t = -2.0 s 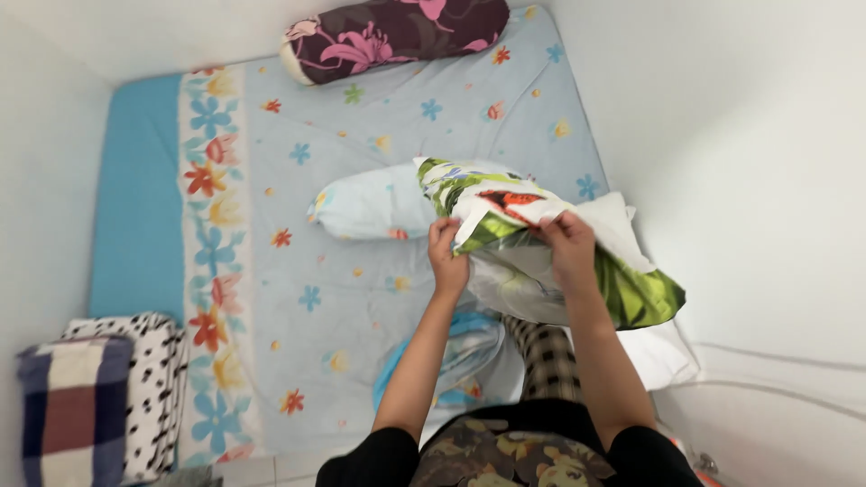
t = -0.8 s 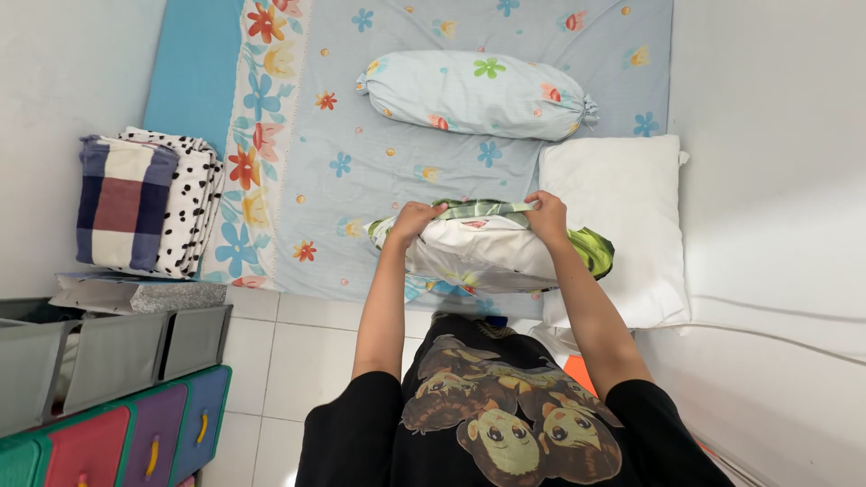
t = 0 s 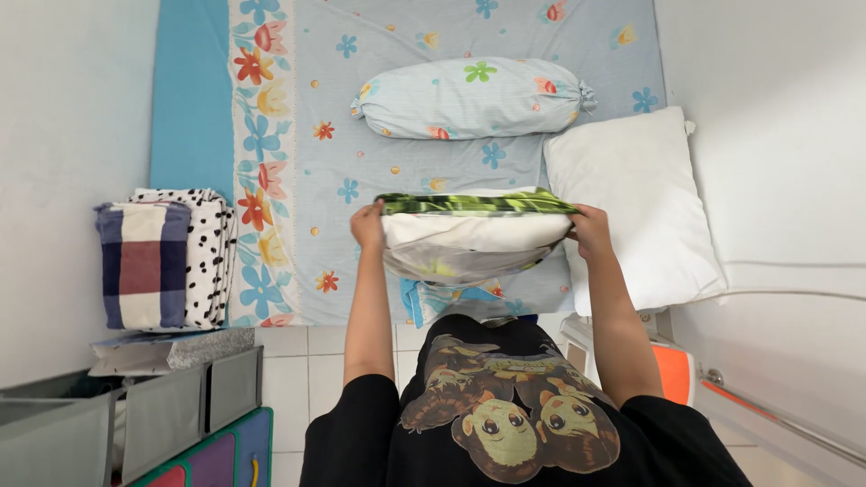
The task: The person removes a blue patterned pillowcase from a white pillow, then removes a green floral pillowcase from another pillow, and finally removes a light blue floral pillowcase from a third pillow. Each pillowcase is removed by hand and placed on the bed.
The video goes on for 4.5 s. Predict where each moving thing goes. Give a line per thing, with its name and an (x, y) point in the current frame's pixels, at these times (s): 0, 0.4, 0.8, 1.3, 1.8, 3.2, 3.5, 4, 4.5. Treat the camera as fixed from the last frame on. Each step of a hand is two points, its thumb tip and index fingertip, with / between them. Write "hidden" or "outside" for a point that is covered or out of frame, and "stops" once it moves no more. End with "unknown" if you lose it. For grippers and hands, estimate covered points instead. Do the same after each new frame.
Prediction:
green floral pillowcase: (474, 207) (470, 209) (483, 220) (463, 219) (458, 221) (487, 226) (479, 232) (514, 221) (523, 213)
stained off-white pillow: (474, 234) (473, 237) (509, 250) (500, 250) (496, 249) (398, 233) (394, 249) (408, 251) (396, 230)
left hand: (381, 200)/(381, 210) (376, 209)/(377, 220) (408, 218)/(409, 230) (406, 228)/(404, 232) (399, 252)/(400, 250) (481, 214)/(463, 178) (460, 226)/(458, 215) (415, 236)/(405, 236) (470, 207)/(459, 194)
right hand: (568, 211)/(560, 208) (558, 213)/(556, 209) (449, 247)/(452, 227) (468, 240)/(470, 238) (484, 253)/(483, 252) (485, 213)/(488, 207) (485, 221)/(490, 225) (525, 236)/(524, 238) (484, 214)/(484, 199)

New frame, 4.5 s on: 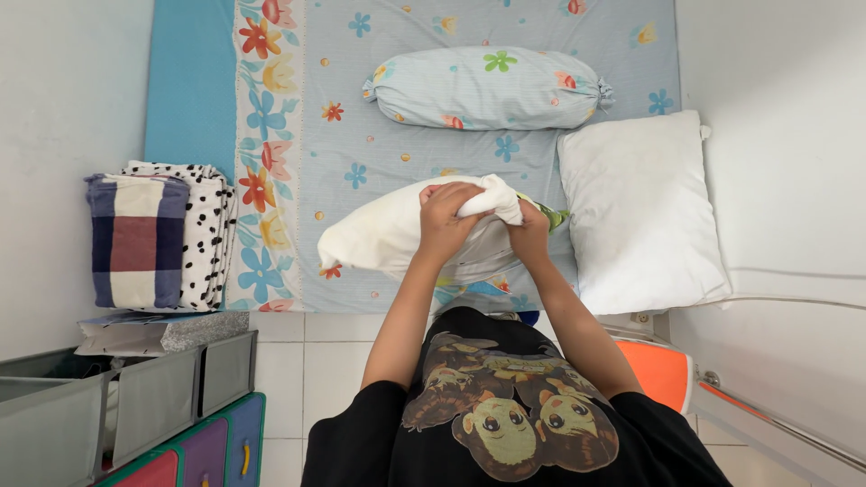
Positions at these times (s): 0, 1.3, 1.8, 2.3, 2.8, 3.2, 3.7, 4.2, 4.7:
green floral pillowcase: (539, 219) (476, 234) (457, 231) (457, 230) (468, 248) (466, 263) (440, 249) (477, 235) (503, 240)
stained off-white pillow: (413, 227) (599, 256) (602, 255) (616, 244) (578, 260) (572, 236) (561, 246) (609, 260) (610, 267)
left hand: (491, 209)/(481, 196) (488, 251)/(480, 245) (417, 239)/(417, 241) (417, 244)/(415, 239) (455, 243)/(448, 239) (452, 256)/(445, 255) (409, 234)/(406, 235) (346, 196)/(342, 193) (504, 245)/(514, 236)
right hand: (498, 216)/(499, 201) (552, 269)/(553, 250) (674, 272)/(702, 249) (693, 261)/(707, 252) (608, 267)/(626, 254) (537, 266)/(537, 241) (538, 247)/(533, 240) (629, 273)/(629, 267) (602, 278)/(606, 269)

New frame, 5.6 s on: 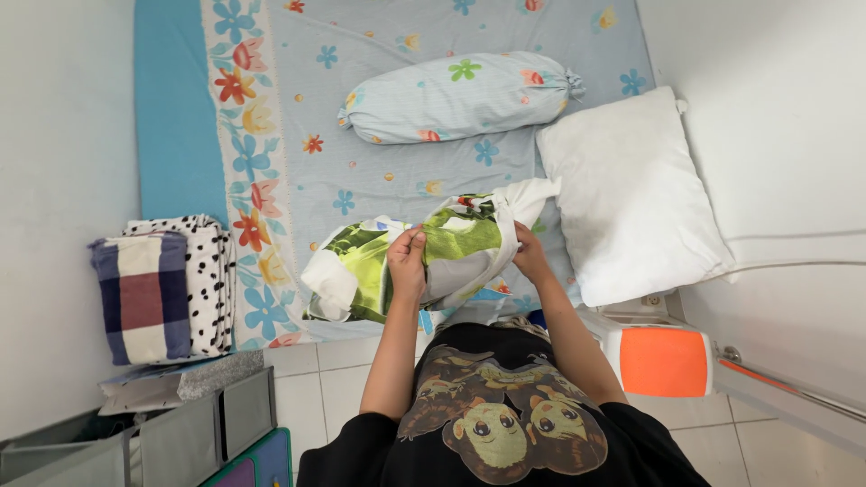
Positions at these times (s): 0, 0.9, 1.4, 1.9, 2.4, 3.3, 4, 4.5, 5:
green floral pillowcase: (413, 257) (395, 266) stops
stained off-white pillow: (525, 203) (548, 246) (556, 224) (568, 220) (571, 201) outside outside stops
bolster in light blue floral case: (457, 97) (457, 97) (457, 97) (457, 97) (457, 97) (457, 97) (459, 100) (455, 85) (512, 25)
left hand: (422, 233)/(427, 230) (302, 254)/(316, 245) (511, 248)/(495, 219) (529, 261)/(524, 231) (492, 230)/(500, 227) (531, 52)/(514, 33) (505, 129)/(495, 113) (514, 123)/(500, 105) (526, 86)/(521, 56)
right hand: (498, 248)/(499, 227) (604, 257)/(606, 257) (577, 245)/(587, 239) (568, 226)/(597, 219) (595, 209)/(607, 193) (614, 59)/(628, 53) (553, 116)/(575, 109) (549, 99)/(554, 92) (550, 64)/(552, 36)

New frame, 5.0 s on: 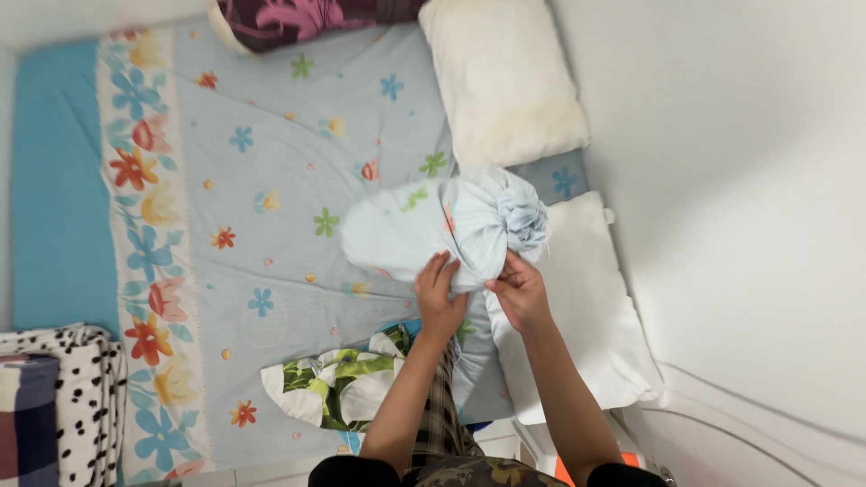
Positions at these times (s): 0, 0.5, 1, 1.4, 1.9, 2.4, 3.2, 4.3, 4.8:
bolster in light blue floral case: (444, 230) (489, 400) outside outside outside outside outside outside outside
left hand: (463, 287)/(455, 260) (523, 450)/(495, 411) outside outside outside outside (382, 452)/(386, 447) outside (335, 477)/(326, 477)
right hand: (488, 284)/(491, 243) (485, 460)/(479, 446) outside outside outside outside outside outside outside

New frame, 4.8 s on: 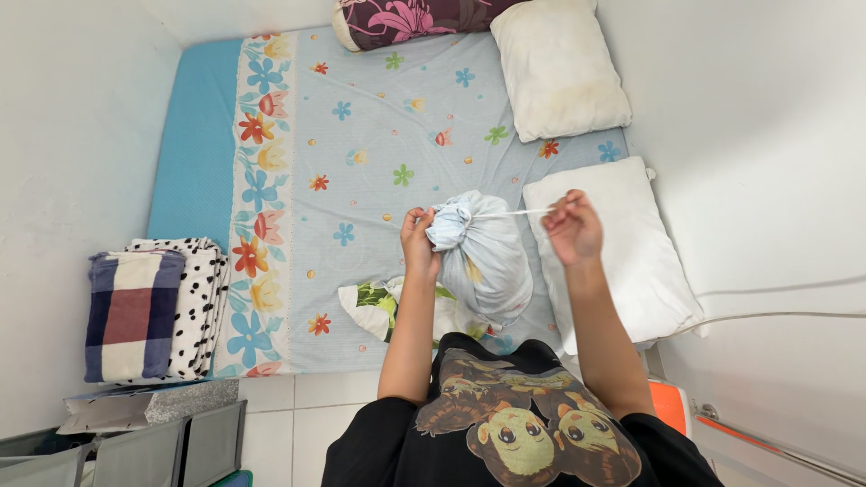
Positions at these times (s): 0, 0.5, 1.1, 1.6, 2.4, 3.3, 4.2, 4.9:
bolster in light blue floral case: (482, 254) (490, 259) (510, 263) (522, 271) (518, 267) (520, 267) (505, 285) (492, 285)
left hand: (430, 211)/(422, 213) (461, 216)/(451, 213) (507, 232)/(491, 215) (529, 236)/(520, 223) (496, 224)/(499, 215) (476, 191)/(492, 214) (518, 269)/(542, 225) (494, 249)/(500, 217)
right hand: (569, 206)/(572, 199) (500, 226)/(500, 228) (518, 237)/(513, 235) (527, 235)/(518, 211) (566, 247)/(571, 240) (564, 259)/(575, 259) (507, 256)/(515, 230) (487, 241)/(496, 228)

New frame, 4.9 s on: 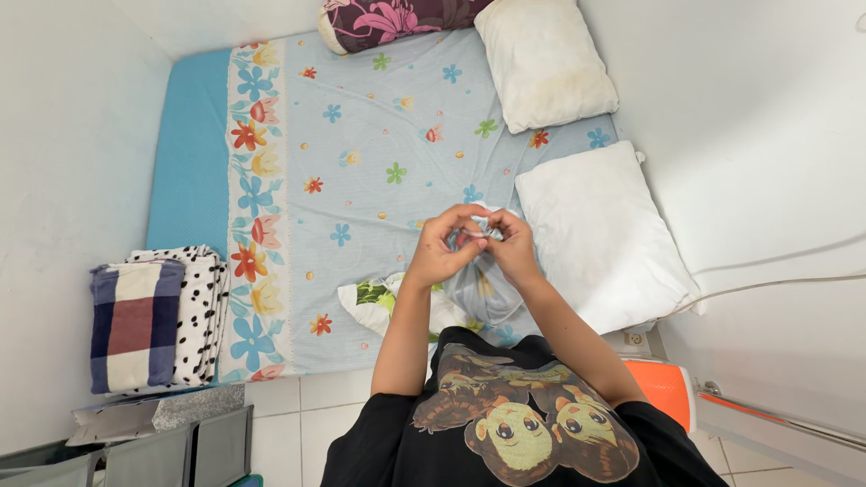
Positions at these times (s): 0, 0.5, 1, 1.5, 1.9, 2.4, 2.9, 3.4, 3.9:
bolster in light blue floral case: (484, 280) (496, 275) (486, 259) (507, 275) (520, 270) (522, 260) (507, 261) (515, 260) (510, 267)
left hand: (483, 244)/(488, 212) (502, 248)/(492, 200) (466, 204)/(455, 182) (520, 243)/(496, 218) (517, 223)/(514, 216) (483, 203)/(492, 209) (428, 165)/(437, 168) (522, 234)/(508, 217) (497, 215)/(488, 196)
right hand: (478, 237)/(486, 224) (511, 196)/(511, 198) (490, 216)/(485, 217) (513, 185)/(504, 175) (527, 204)/(516, 159) (529, 221)/(538, 181) (533, 254)/(535, 240) (534, 248)/(543, 250) (516, 238)/(535, 209)

